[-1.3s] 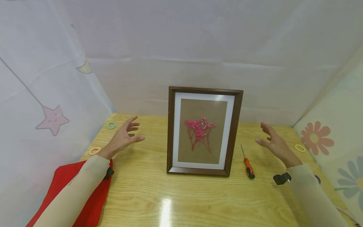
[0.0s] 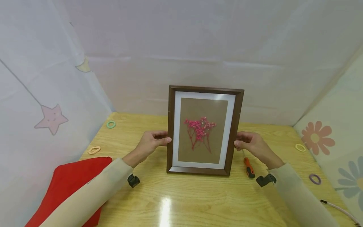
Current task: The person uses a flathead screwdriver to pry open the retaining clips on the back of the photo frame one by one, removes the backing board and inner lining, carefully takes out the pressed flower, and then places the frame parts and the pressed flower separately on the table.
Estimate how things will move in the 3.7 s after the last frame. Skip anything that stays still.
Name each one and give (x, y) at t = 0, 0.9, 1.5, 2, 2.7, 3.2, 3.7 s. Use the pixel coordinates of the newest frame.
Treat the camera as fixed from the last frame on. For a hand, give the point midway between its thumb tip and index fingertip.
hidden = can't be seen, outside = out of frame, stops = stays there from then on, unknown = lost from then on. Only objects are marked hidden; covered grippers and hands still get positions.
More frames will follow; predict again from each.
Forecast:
brown wooden photo frame: (202, 132) (203, 131) (203, 128) (201, 129) (201, 142) (204, 144) (200, 154)
left hand: (165, 136) (163, 136) (161, 133) (161, 133) (161, 136) (165, 137) (163, 146)
right hand: (230, 139) (231, 138) (231, 136) (228, 139) (230, 137) (232, 134) (224, 145)

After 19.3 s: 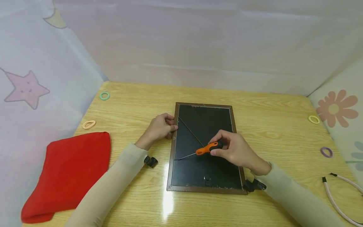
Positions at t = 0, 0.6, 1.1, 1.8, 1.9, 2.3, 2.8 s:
orange and black screwdriver: (202, 151) (203, 156) (203, 158) (197, 154) (193, 151) (182, 149) (171, 146)
left hand: (172, 124) (171, 138) (168, 150) (167, 151) (167, 151) (168, 152) (170, 148)
right hand: (207, 149) (209, 158) (209, 161) (201, 155) (195, 151) (180, 147) (162, 146)

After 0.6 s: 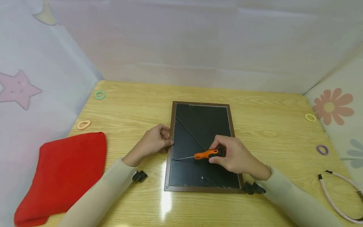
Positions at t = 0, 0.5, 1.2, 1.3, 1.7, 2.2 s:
orange and black screwdriver: (200, 156) (201, 158) (195, 154) (191, 151) (179, 150) (168, 146)
left hand: (168, 137) (165, 149) (164, 151) (164, 151) (165, 152) (168, 148)
right hand: (206, 158) (206, 161) (198, 155) (193, 151) (177, 147) (159, 146)

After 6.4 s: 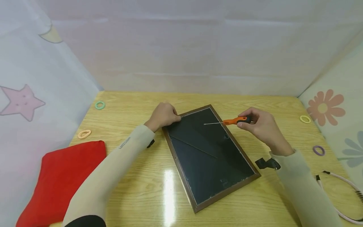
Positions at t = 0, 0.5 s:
brown wooden photo frame: (206, 154) (213, 144)
left hand: (173, 119) (166, 130)

